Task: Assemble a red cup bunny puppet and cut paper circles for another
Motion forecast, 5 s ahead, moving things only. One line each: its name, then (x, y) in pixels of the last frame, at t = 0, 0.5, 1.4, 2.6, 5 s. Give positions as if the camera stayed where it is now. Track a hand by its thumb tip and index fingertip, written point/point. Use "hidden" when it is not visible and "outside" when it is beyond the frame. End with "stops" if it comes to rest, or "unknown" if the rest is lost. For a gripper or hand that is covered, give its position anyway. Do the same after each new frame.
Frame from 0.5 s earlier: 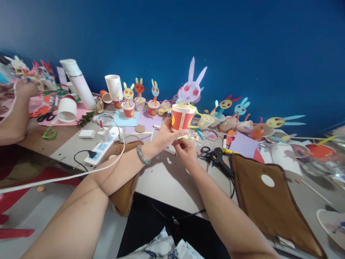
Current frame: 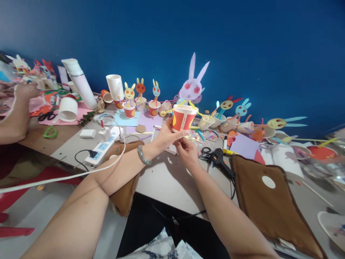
red cup puppet with purple bunny head: (184, 113) (185, 113) (184, 113) (184, 114) (173, 107)
left hand: (193, 130)/(185, 117) (194, 130)/(184, 119) (194, 130)/(185, 117) (195, 130)/(185, 118) (186, 120)/(177, 114)

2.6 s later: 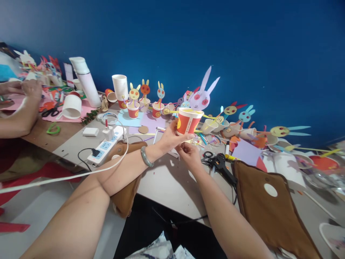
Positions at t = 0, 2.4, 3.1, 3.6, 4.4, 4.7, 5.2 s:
red cup puppet with purple bunny head: (189, 117) (178, 110) (184, 114) (182, 113) (179, 112) (182, 113) (181, 114)
left hand: (200, 134)/(190, 121) (191, 124)/(182, 117) unknown
right hand: (175, 144)/(180, 151) (176, 143)/(175, 147) (174, 147)/(176, 148) (186, 158)/(183, 155) (193, 164)/(191, 166) (228, 159)/(231, 163) (256, 138)/(245, 135)

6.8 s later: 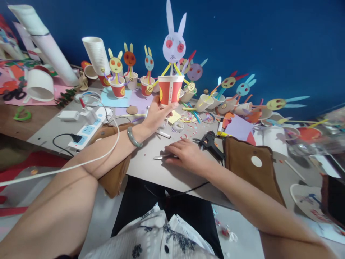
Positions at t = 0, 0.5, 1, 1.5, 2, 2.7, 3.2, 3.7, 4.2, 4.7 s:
red cup puppet with purple bunny head: hidden (173, 86) (176, 88) (176, 86) (183, 93) (189, 102) (190, 104) (190, 103) (187, 102) (183, 97)
black-handled scissors: (167, 156) (175, 157) (181, 156) (198, 137) (195, 140) (187, 144) (187, 144) (187, 144) (188, 145) (176, 153)
right hand: (168, 154)/(169, 152) (186, 157)/(182, 155) (187, 158)/(190, 158) (202, 142)/(206, 144) (196, 149)/(204, 144) (188, 151)/(198, 148) (187, 151)/(197, 149) (188, 150)/(200, 151) (189, 150)/(202, 153) (181, 156)/(185, 153)

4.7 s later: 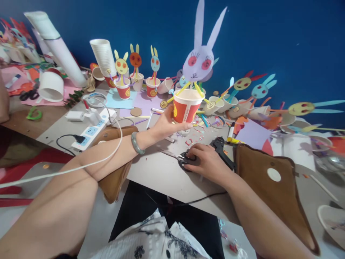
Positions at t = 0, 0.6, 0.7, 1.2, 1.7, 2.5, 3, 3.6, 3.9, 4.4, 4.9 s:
red cup puppet with purple bunny head: (189, 100) (199, 120) (200, 120) (201, 124) (243, 82) (223, 64) (212, 65) (206, 66) (200, 73) (211, 61) (292, 40)
left hand: (197, 124)/(188, 105) (196, 144)/(193, 120) (196, 144)/(194, 121) (195, 149)/(197, 132) (193, 141)/(189, 115) (186, 139)/(189, 126) (186, 139)/(189, 128) stops
right hand: (185, 163)/(190, 160) (206, 145)/(208, 129) (205, 143)/(204, 133) (205, 139)/(203, 136) (250, 94)/(250, 96) (232, 62)/(231, 67) (220, 67)/(218, 67) (206, 66)/(213, 69) (201, 75)/(206, 76) (220, 60)/(222, 60) (306, 38)/(309, 36)

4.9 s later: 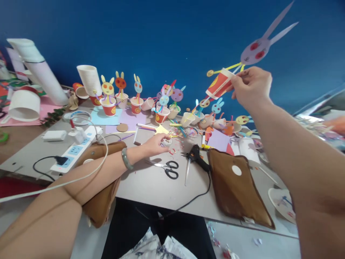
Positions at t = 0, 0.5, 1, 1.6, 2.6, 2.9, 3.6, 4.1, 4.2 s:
red cup puppet with purple bunny head: (224, 81) (236, 90) (210, 83) (166, 123) stops
left hand: (170, 149)/(170, 140) (169, 150)/(170, 142) (170, 148)/(170, 141) (177, 138)/(170, 127) (173, 135)/(165, 124) stops
right hand: (230, 81)/(231, 80) (243, 92)/(245, 92) (216, 86)/(219, 88) (169, 130)/(170, 131) (190, 122)/(191, 120) (196, 114)/(201, 118) (187, 116)/(193, 120) (195, 118)/(195, 119) (196, 119)/(196, 119)

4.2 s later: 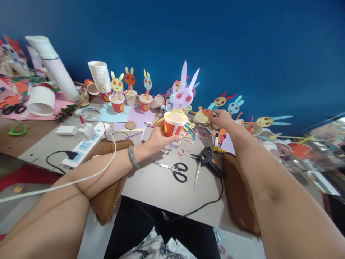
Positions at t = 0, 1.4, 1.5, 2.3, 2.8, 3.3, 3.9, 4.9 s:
red cup puppet with purple bunny head: (175, 121) (175, 120) (175, 121) (175, 120) (174, 120) (174, 120) (177, 122) (208, 83)
right hand: (209, 118)/(208, 118) (208, 117)/(209, 115) (209, 115)/(212, 113) (215, 101)/(217, 102) (218, 101)/(223, 100) (193, 128)/(194, 126) (182, 126)/(186, 130) (214, 85)/(213, 86)

